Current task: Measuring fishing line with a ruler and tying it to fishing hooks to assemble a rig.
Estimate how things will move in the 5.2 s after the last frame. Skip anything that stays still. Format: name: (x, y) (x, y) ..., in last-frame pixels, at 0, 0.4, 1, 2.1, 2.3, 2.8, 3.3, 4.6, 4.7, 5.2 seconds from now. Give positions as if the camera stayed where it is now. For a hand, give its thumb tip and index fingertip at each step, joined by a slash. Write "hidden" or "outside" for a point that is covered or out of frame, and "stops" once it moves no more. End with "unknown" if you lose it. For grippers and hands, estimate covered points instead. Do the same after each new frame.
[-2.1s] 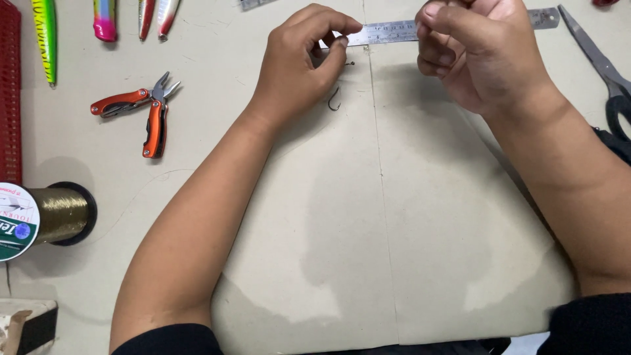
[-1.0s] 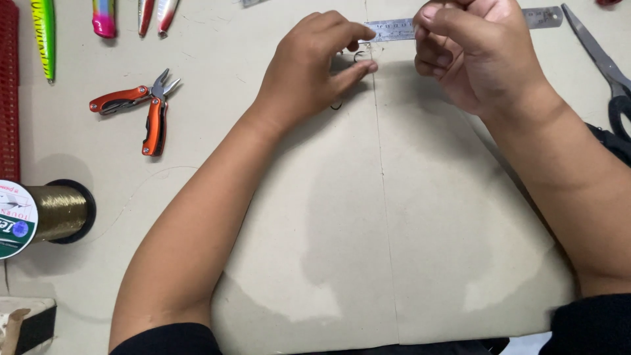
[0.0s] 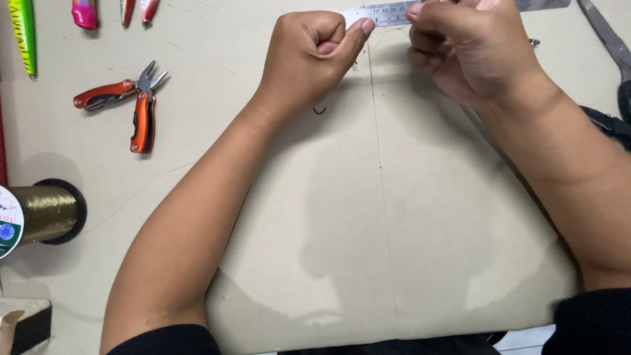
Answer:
thin clear fishing line: (390, 24) (389, 19) (387, 7) (389, 32) (392, 32) (384, 7) outside outside outside outside
black fishing hook: (319, 108) (318, 107) hidden (317, 131) (316, 131) (313, 132) (315, 104) (354, 65) (365, 55) (376, 41)
black fishing hook: (354, 55) (355, 61) (330, 26) hidden hidden hidden (328, 62) (380, 32) hidden hidden
left hand: (367, 23)/(309, 52) (359, 20)/(304, 53) (366, 19)/outside (378, 23)/(328, 62) (377, 25)/(329, 59) (366, 10)/(325, 54) outside/(316, 17) outside outside outside
right hand: (411, 13)/(461, 19) (415, 9)/(460, 15) (413, 8)/outside (400, 23)/outside (410, 20)/(408, 0) outside outside outside outside outside

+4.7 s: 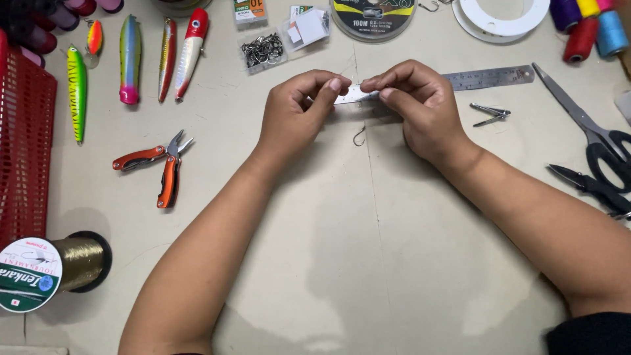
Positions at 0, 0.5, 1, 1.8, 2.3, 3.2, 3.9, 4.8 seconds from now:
thin clear fishing line: (359, 89) (369, 85) (354, 84) (391, 114) (386, 116) (394, 97) (366, 103) (357, 98)
black fishing hook: (359, 136) (367, 125) (370, 127) (403, 118) (393, 111) (423, 135) (418, 141) hidden
left hand: (335, 81)/(347, 89) (340, 81)/(343, 93) (323, 73)/(330, 82) (358, 131)/(361, 132) (357, 134)/(359, 131) (356, 101)/(352, 109) (335, 88)/(331, 99) (332, 80)/(333, 90)
right hand: (384, 92)/(379, 88) (402, 86)/(395, 77) (377, 92)/(376, 93) (419, 90)/(418, 90) (424, 85)/(423, 88) (436, 88)/(435, 92) (411, 103)/(401, 91) (382, 110)/(379, 112)

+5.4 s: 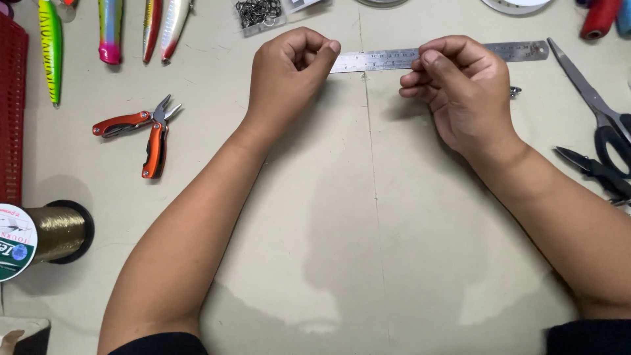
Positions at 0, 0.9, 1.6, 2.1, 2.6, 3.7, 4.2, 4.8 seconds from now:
thin clear fishing line: (380, 51) (387, 88) (385, 91) (390, 91) (388, 90) (386, 87) (387, 88) (393, 90)
black fishing hook: (398, 80) (419, 61) (412, 64) (407, 66) (404, 69) (412, 63) (415, 62) (409, 67)
left hand: (333, 45)/(328, 66) (383, 86)/(382, 97) (378, 85)/(375, 99) (384, 89)/(383, 95) (381, 86)/(382, 93) (380, 80)/(379, 90) (379, 88)/(380, 92) (386, 94)/(393, 87)
right hand: (427, 54)/(422, 54) (392, 88)/(393, 86) (389, 93)/(387, 93) (397, 89)/(399, 99) (398, 88)/(395, 92) (394, 86)/(397, 87) (400, 84)/(394, 89) (402, 90)/(396, 92)

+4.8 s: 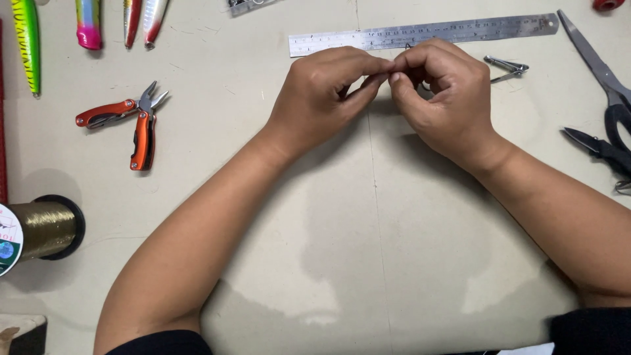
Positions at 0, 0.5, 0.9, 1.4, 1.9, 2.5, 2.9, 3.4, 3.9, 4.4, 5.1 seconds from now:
left hand: (383, 77)/(390, 69) (375, 73)/(378, 73) (380, 76)/(382, 81) (378, 78)/(381, 88) (376, 68)/(379, 80) (380, 70)/(379, 79) (379, 69)/(383, 65) (379, 74)/(382, 74) (379, 76)/(381, 83) (375, 67)/(378, 79) (375, 73)/(373, 82)
right hand: (400, 72)/(393, 75) (401, 73)/(394, 73) (399, 68)/(396, 71) (401, 69)/(400, 69) (403, 73)/(390, 73) (389, 71)/(392, 81) (393, 68)/(394, 75) (400, 64)/(398, 75) (400, 62)/(400, 64) (395, 69)/(389, 74) (396, 76)/(387, 79)

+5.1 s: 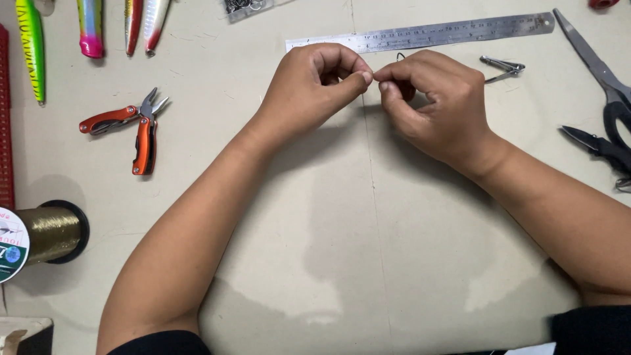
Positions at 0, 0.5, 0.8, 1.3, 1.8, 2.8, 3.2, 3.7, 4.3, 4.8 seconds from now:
black fishing hook: (400, 56) (402, 55) (393, 59) (387, 65) (384, 66) (395, 54) (401, 53) (401, 53) (390, 60) (381, 66)
left hand: (367, 75)/(365, 84) (370, 77)/(372, 80) (374, 79)/(380, 75) (368, 80)/(370, 80) (370, 82)/(372, 89) (371, 79)/(369, 89) (367, 75)/(368, 84) (370, 81)/(372, 86) (376, 77)/(375, 73) (373, 78)/(374, 80)

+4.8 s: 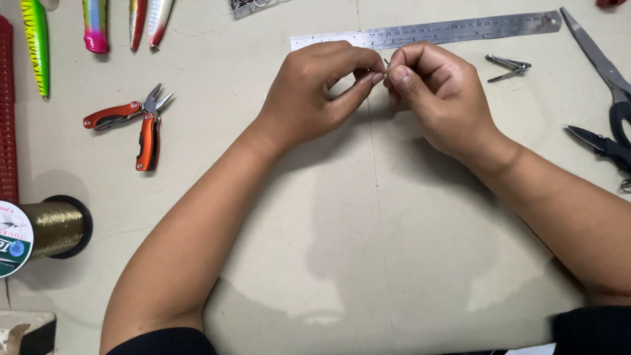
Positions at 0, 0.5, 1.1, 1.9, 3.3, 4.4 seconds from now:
black fishing hook: (386, 63) (392, 59) (388, 66) (389, 62) hidden (406, 49)
left hand: (379, 75)/(380, 77) (375, 74)/(374, 78) (376, 83)/(373, 85) (377, 80)/(370, 86) (379, 77)/(380, 84) (380, 75)/(383, 76)
right hand: (394, 68)/(393, 81) (397, 63)/(395, 76) (397, 62)/(382, 55) (393, 68)/(390, 72) stops

